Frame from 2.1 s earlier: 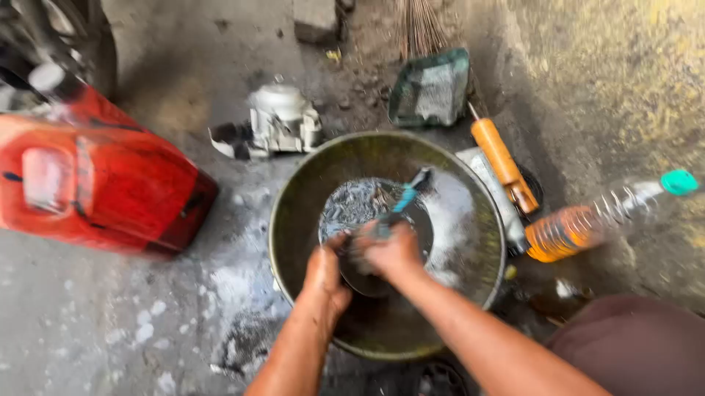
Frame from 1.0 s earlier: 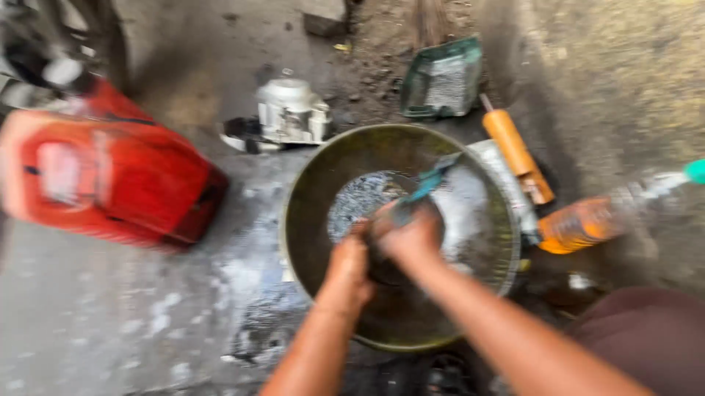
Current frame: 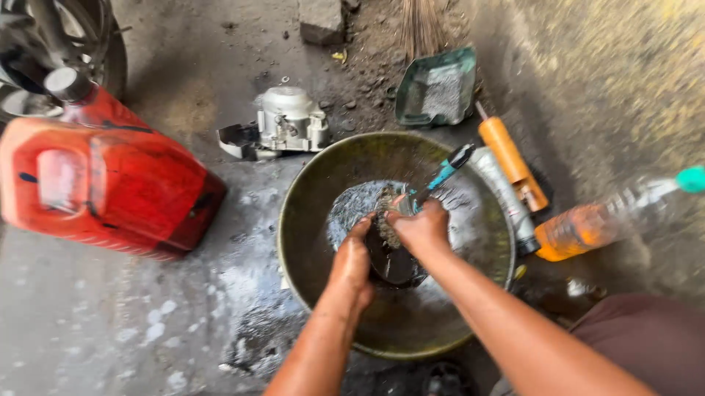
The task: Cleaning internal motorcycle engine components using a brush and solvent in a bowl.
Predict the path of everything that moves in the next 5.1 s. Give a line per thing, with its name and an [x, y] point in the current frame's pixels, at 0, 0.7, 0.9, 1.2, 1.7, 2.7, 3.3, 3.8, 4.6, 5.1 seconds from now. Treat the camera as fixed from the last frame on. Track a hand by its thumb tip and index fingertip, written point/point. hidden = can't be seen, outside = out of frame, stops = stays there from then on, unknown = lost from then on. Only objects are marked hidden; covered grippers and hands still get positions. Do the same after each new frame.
teal-handled paintbrush: [424, 192] [379, 232] [389, 211] [374, 219] [380, 206] [439, 205] [415, 221] [406, 205] [414, 197] [401, 206]
round dark metal clutch part: [381, 247] [338, 239] [341, 230] [328, 237] [351, 251] [372, 243] [344, 211] [358, 225] [380, 256] [373, 262]
left hand: [367, 221]/[382, 218] [311, 213]/[331, 201] [316, 203]/[334, 203] [311, 204]/[339, 204] [336, 214]/[358, 205] [334, 206]/[380, 225] [324, 210]/[348, 204] [335, 196]/[385, 200] [362, 219]/[395, 225] [360, 222]/[387, 229]
right hand: [358, 224]/[374, 214] [369, 233]/[376, 223] [346, 252]/[349, 238] [369, 229]/[370, 224] [362, 212]/[372, 207] [400, 225]/[399, 219] [411, 234]/[420, 222] [362, 230]/[369, 216] [364, 226]/[364, 218] [365, 231]/[367, 231]

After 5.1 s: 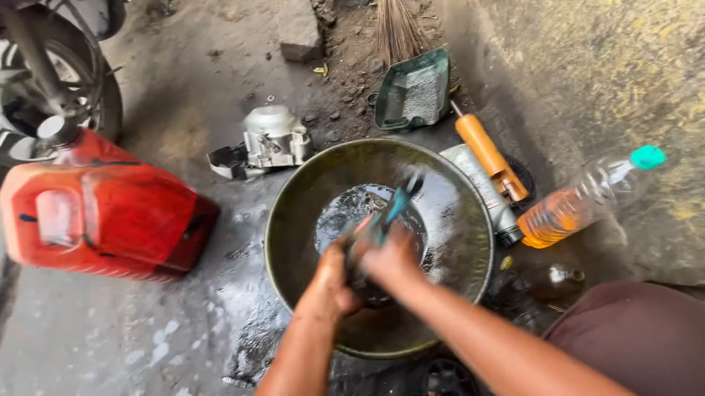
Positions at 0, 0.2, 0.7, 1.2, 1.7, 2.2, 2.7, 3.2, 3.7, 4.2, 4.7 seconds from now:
teal-handled paintbrush: [387, 219] [388, 218] [390, 207] [380, 226] [371, 233] [367, 223] [389, 216] [388, 212] [394, 215] [407, 215] [406, 207]
round dark metal clutch part: [363, 275] [369, 275] [365, 266] [346, 270] [341, 280] [337, 272] [344, 259] [354, 266] [364, 271] [343, 265] [379, 265]
left hand: [348, 238]/[375, 243] [351, 240]/[375, 245] [344, 234]/[376, 236] [326, 236]/[358, 237] [320, 237]/[359, 232] [335, 246]/[352, 235] [338, 246]/[351, 245] [351, 267]/[358, 243] [358, 267]/[357, 241] [331, 236]/[339, 235] [355, 243]/[372, 247]
right hand: [354, 246]/[356, 245] [340, 259]/[340, 250] [361, 223]/[362, 212] [349, 247]/[354, 241] [354, 241]/[357, 236] [340, 247]/[352, 233] [356, 238]/[361, 223] [346, 238]/[351, 230] [373, 225]/[366, 226] [385, 236]/[402, 247] [360, 232]/[363, 231]

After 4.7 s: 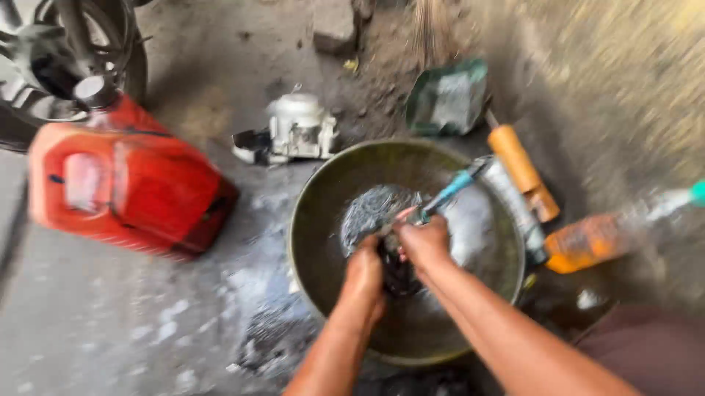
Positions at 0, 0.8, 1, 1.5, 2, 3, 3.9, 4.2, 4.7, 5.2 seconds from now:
teal-handled paintbrush: [430, 207] [413, 228] [433, 212] [428, 210] [411, 222] [395, 234] [409, 208] [421, 229] [403, 223] [401, 222]
round dark metal clutch part: [392, 262] [372, 270] [392, 272] [371, 279] [357, 248] [352, 266] [365, 261] [355, 258] [366, 274] [360, 272]
left hand: [371, 237]/[386, 243] [361, 236]/[377, 235] [379, 234]/[401, 244] [352, 246]/[361, 249] [326, 219]/[345, 218] [339, 236]/[364, 240] [344, 238]/[355, 236] [322, 236]/[336, 229] [349, 240]/[368, 246] [345, 248]/[355, 253]
right hand: [380, 226]/[382, 226] [371, 262]/[366, 252] [349, 287]/[347, 264] [402, 216]/[403, 231] [396, 232]/[406, 216] [357, 251]/[363, 240] [380, 222]/[384, 216] [407, 244]/[412, 239] [376, 243]/[373, 231] [370, 236]/[375, 241]

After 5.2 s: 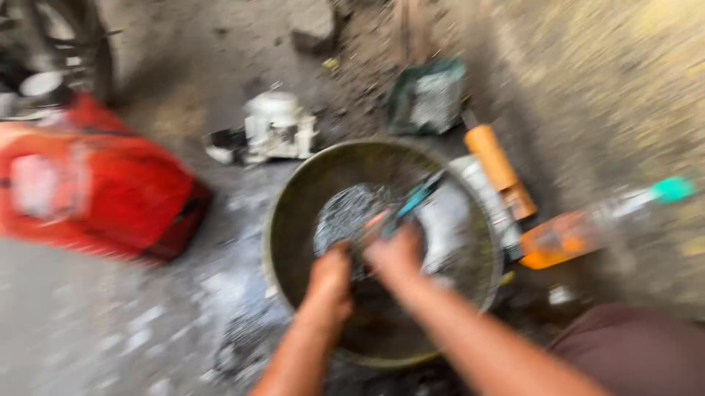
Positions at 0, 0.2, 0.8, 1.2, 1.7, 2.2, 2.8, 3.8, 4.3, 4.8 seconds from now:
teal-handled paintbrush: [399, 216] [375, 239] [389, 222] [410, 206] [390, 212] [413, 207] [431, 203] [409, 208] [401, 202] [382, 233]
round dark metal clutch part: [359, 267] [335, 275] [350, 274] [370, 277] [358, 264] [380, 260] [360, 252] [367, 258] [370, 257] [361, 228]
left hand: [342, 243]/[354, 248] [341, 241]/[356, 241] [334, 241]/[350, 246] [342, 238]/[357, 247] [342, 229]/[362, 228] [358, 235]/[378, 236] [333, 223]/[346, 225] [355, 230]/[353, 231] [365, 249]/[369, 219] [360, 239]/[361, 214]
right hand: [368, 231]/[373, 236] [360, 241]/[364, 237] [360, 228]/[352, 232] [391, 218]/[389, 211] [362, 234]/[364, 223] [374, 233]/[373, 228] [410, 229]/[403, 212] [376, 234]/[374, 230] [378, 220]/[382, 213] [371, 242]/[373, 234]

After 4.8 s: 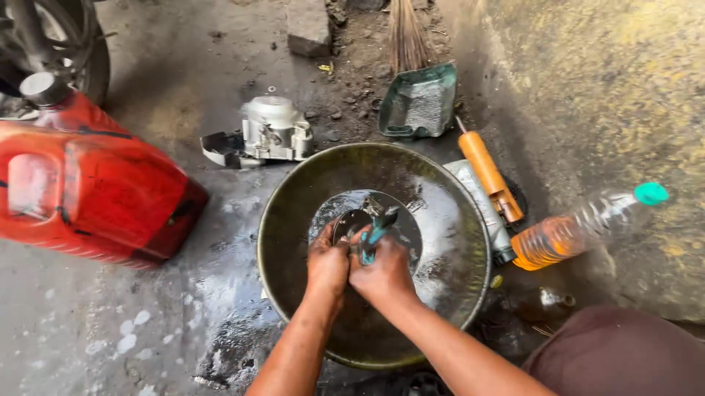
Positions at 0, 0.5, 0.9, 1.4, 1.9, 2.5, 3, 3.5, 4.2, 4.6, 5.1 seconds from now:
teal-handled paintbrush: [371, 235] [422, 200] [363, 225] [411, 223] [371, 269] [360, 258] [435, 203] [372, 224] [390, 225] [410, 213] [349, 288]
round dark metal clutch part: [350, 231] [350, 242] [351, 257] [359, 246] [353, 266] [340, 269] [333, 235] [350, 251] [357, 259] [355, 233] [332, 276]
left hand: [349, 241]/[351, 217] [331, 237]/[335, 225] [348, 237]/[349, 231] [352, 240]/[351, 230] [357, 241]/[364, 245] [350, 240]/[356, 248] [307, 228]/[319, 221] [343, 224]/[333, 221] [354, 230]/[361, 226] [353, 227]/[340, 212] [346, 252]/[353, 256]
right hand: [360, 244]/[362, 236] [400, 216]/[403, 204] [359, 248]/[357, 236] [371, 234]/[374, 230] [362, 261]/[360, 255] [354, 263]/[348, 243] [406, 218]/[406, 224] [361, 244]/[357, 231] [363, 252]/[358, 245] [368, 233]/[369, 223] [349, 283]/[340, 269]

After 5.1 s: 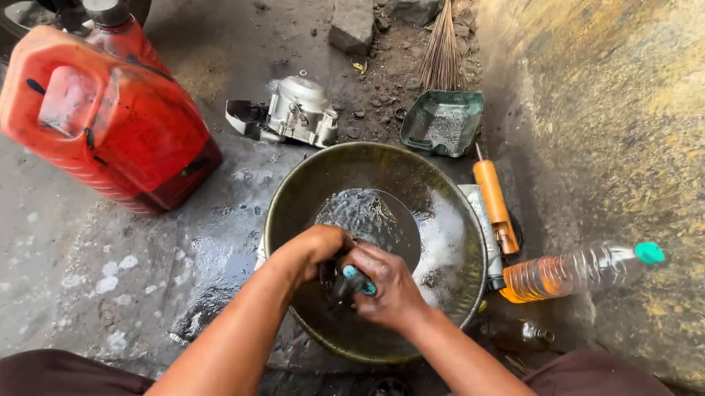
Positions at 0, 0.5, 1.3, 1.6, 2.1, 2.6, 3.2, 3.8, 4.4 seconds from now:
teal-handled paintbrush: [352, 282] [407, 239] [434, 246] [405, 235] stops
round dark metal clutch part: [334, 268] [363, 238] [351, 227] [362, 207] [366, 201] [356, 202] [388, 245] [374, 249] [358, 249]
small grimy brown bottle: [520, 333] [520, 333] [520, 333] [546, 323] [605, 301] [696, 266] hidden [433, 395] [413, 387]
left hand: [352, 248]/[357, 253] [358, 237]/[357, 222] [339, 224]/[341, 210] [354, 215]/[350, 193] [362, 198]/[361, 185] [338, 197]/[350, 188] [343, 204]/[408, 206] [372, 199]/[398, 229] [370, 201]/[385, 231]
right hand: [359, 276]/[354, 261] [372, 245]/[370, 243] [409, 262]/[414, 262] [486, 251]/[495, 255] [523, 330]/[529, 320] [678, 277]/[698, 243] unknown

